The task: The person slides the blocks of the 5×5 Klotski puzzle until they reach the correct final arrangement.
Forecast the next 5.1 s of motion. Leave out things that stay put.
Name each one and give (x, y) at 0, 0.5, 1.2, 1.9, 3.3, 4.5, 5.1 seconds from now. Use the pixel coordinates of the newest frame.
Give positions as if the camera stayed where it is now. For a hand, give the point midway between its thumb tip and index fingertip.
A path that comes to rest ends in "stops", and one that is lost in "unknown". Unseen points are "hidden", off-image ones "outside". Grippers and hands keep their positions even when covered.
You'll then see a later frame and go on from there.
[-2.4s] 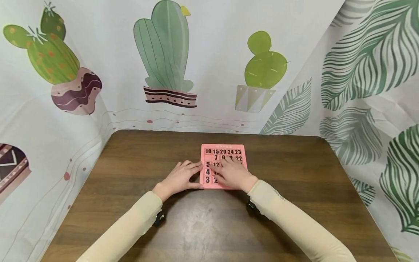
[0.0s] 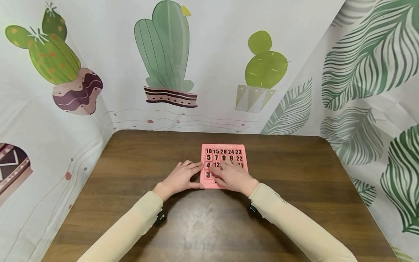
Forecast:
right hand: (212, 174) (213, 184) (219, 182) (214, 188) (224, 186) (231, 189) (248, 188)

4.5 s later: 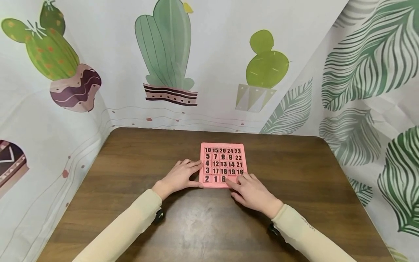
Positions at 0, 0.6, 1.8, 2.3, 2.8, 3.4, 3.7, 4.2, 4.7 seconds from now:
right hand: (230, 188) (247, 187) (244, 180) (245, 183) (244, 171) (245, 179) (245, 173) (243, 164) (244, 170)

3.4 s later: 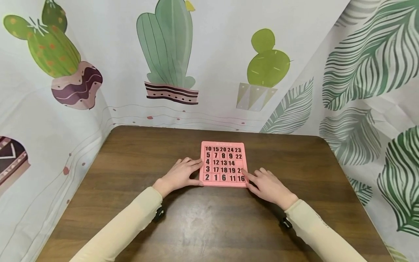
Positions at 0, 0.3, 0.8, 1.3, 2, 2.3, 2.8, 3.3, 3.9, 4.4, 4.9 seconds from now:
right hand: (245, 178) (245, 172) (244, 163) (244, 169) (241, 158) (241, 159) (241, 164) (234, 157) (241, 157) (227, 156) (230, 157)

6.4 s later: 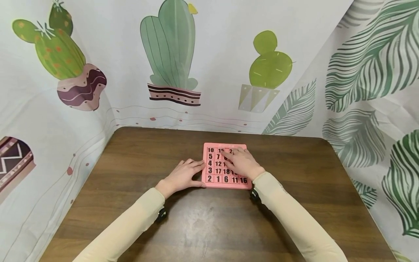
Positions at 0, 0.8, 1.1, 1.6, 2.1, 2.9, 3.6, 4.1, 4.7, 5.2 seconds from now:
right hand: (224, 157) (223, 156) (216, 156) (218, 157) (222, 158) (215, 160) (215, 158) (215, 172) (215, 167) (215, 164)

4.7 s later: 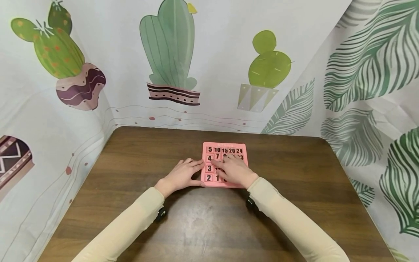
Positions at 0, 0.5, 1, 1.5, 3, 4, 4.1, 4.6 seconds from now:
right hand: (214, 167) (214, 164) (215, 176) (215, 176) (215, 186) (219, 181) (222, 184) (220, 186)

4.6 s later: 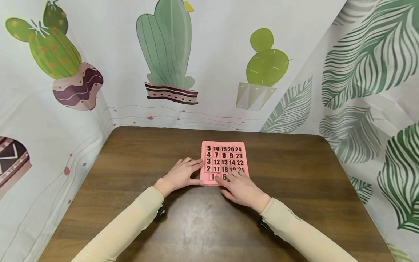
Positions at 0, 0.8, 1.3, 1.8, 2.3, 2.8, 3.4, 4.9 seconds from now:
pink number tile 6: (225, 177) (225, 177) (220, 177) (216, 177) stops
right hand: (219, 185) (232, 185) (233, 186) (233, 181) (247, 182) (238, 183) (243, 168) (241, 156)

